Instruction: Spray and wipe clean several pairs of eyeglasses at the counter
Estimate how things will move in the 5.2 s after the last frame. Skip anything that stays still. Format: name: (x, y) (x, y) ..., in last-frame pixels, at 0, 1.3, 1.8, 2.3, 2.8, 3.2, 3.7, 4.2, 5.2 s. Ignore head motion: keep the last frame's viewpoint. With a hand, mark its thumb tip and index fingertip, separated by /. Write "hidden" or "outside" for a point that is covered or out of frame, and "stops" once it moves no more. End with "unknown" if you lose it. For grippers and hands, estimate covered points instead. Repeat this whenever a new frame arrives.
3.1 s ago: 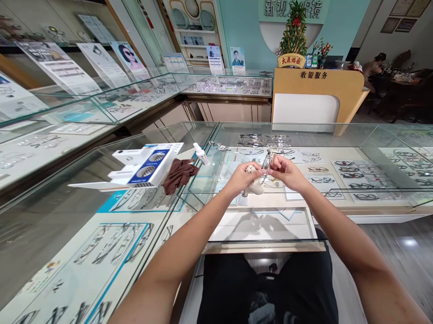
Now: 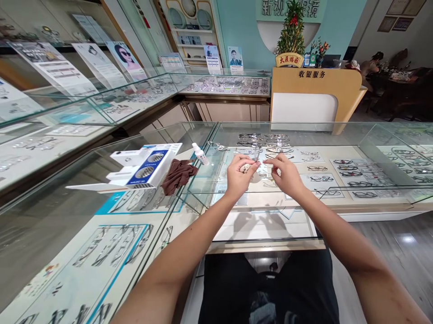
cream cleaning cloth: (249, 172) (253, 175) (225, 171) stops
small white spray bottle: (200, 154) (200, 154) (200, 154) (199, 149) (242, 165) (240, 166) (244, 167) (234, 160) (200, 151)
round gray-framed eyeglasses: (261, 160) (267, 165) (276, 160) (275, 160) (271, 164) (269, 169) (269, 168) (272, 164) (274, 162)
left hand: (261, 161)/(255, 164) (255, 160)/(258, 164) (224, 151)/(216, 142) (208, 150)/(205, 148) (229, 142)/(247, 165) (235, 148)/(246, 170) (242, 153)/(251, 171) (230, 146)/(237, 157) (206, 151)/(202, 142)
right hand: (274, 168)/(261, 164) (263, 167)/(262, 169) (272, 158)/(270, 166) (276, 157)/(267, 160) (271, 163)/(266, 174) (266, 167)/(259, 177) (268, 163)/(259, 173) (274, 157)/(265, 165) (275, 157)/(268, 164)

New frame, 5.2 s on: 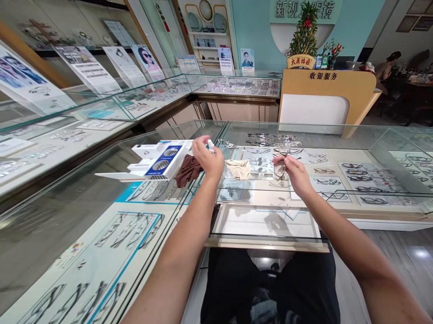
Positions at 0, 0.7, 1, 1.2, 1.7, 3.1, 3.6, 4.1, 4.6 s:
cream cleaning cloth: (238, 168) (244, 170) (243, 168) (247, 172) (257, 174) (272, 167) (275, 172) (277, 176) (275, 181)
round gray-framed eyeglasses: (281, 162) (281, 162) (281, 162) (279, 162) (274, 166) (278, 162) stops
left hand: (216, 149)/(213, 140) (242, 166)/(242, 163) (238, 153)/(237, 155) (244, 148)/(242, 152) (260, 155)/(252, 158) (271, 162)/(258, 167) (275, 169)/(265, 164) (278, 170)/(277, 170) (274, 171)/(276, 175)
right hand: (283, 156)/(275, 163) (282, 157)/(275, 164) (282, 157)/(275, 165) (281, 158)/(273, 164) (277, 163)/(267, 168) (280, 157)/(272, 158) (279, 159)/(269, 160) (279, 161)/(266, 161) (280, 163)/(265, 163)

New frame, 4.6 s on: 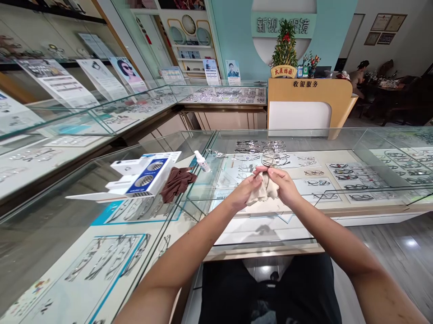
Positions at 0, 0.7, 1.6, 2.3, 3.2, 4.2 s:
cream cleaning cloth: (262, 188) (262, 184) (265, 180) (264, 180) (255, 170) (254, 174)
round gray-framed eyeglasses: (267, 168) (266, 168) (269, 165) (269, 165) (263, 177) (262, 180)
left hand: (264, 177)/(267, 181) (263, 171)/(261, 183) (268, 177)/(269, 173) (269, 178)/(269, 174) (251, 163)/(254, 171) (262, 175)/(255, 173)
right hand: (268, 169)/(255, 170) (266, 169)/(253, 176) (269, 165)/(260, 168) (270, 166)/(260, 169) (263, 173)/(259, 181) (262, 177)/(260, 185)

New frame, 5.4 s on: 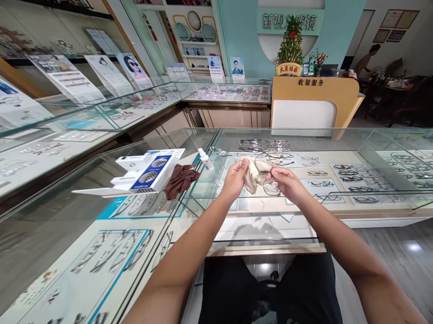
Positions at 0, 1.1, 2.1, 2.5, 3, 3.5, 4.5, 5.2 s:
cream cleaning cloth: (255, 174) (250, 155) (216, 129) (226, 133) (220, 136) (216, 139) (216, 136) (225, 134)
round gray-framed eyeglasses: (268, 177) (282, 152) (283, 96) (280, 96) (274, 97) (269, 104) (273, 94) (272, 98)
left hand: (247, 158)/(250, 169) (279, 164)/(265, 129) (254, 122)/(228, 81) (251, 119)/(230, 81) (252, 120)/(226, 85) (262, 129)/(227, 80) (250, 123)/(220, 76) (253, 122)/(222, 78)
right hand: (272, 170)/(267, 179) (280, 145)/(281, 164) (302, 113)/(328, 77) (300, 119)/(318, 83) (303, 117)/(321, 90) (297, 122)/(303, 97) (304, 117)/(326, 76) (292, 123)/(320, 78)

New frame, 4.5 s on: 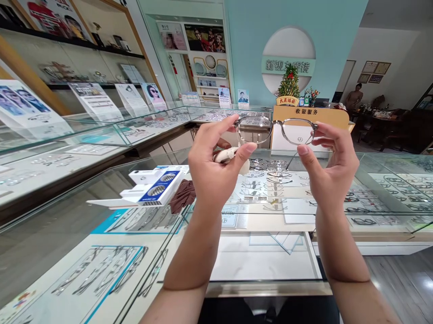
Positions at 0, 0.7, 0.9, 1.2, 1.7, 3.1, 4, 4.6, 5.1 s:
cream cleaning cloth: (231, 157) (236, 156) (237, 155) (233, 157) (232, 155) (234, 156) (244, 174) (234, 184) (229, 185)
round gray-framed eyeglasses: (275, 130) (274, 131) (272, 133) (269, 130) (269, 130) (273, 137) (273, 163) (267, 156) (255, 164)
left hand: (257, 149)/(239, 118) (259, 148)/(238, 116) (260, 147)/(237, 116) (263, 150)/(230, 119) (262, 148)/(230, 117) (261, 148)/(233, 123) (260, 146)/(264, 153) (240, 157)/(240, 168) (220, 161)/(225, 173)
right hand: (298, 146)/(312, 120) (289, 150)/(308, 121) (285, 150)/(302, 122) (290, 147)/(303, 118) (304, 145)/(305, 121) (314, 135)/(302, 138) (269, 165)/(262, 148) (261, 158)/(262, 157) (252, 181)/(251, 177)

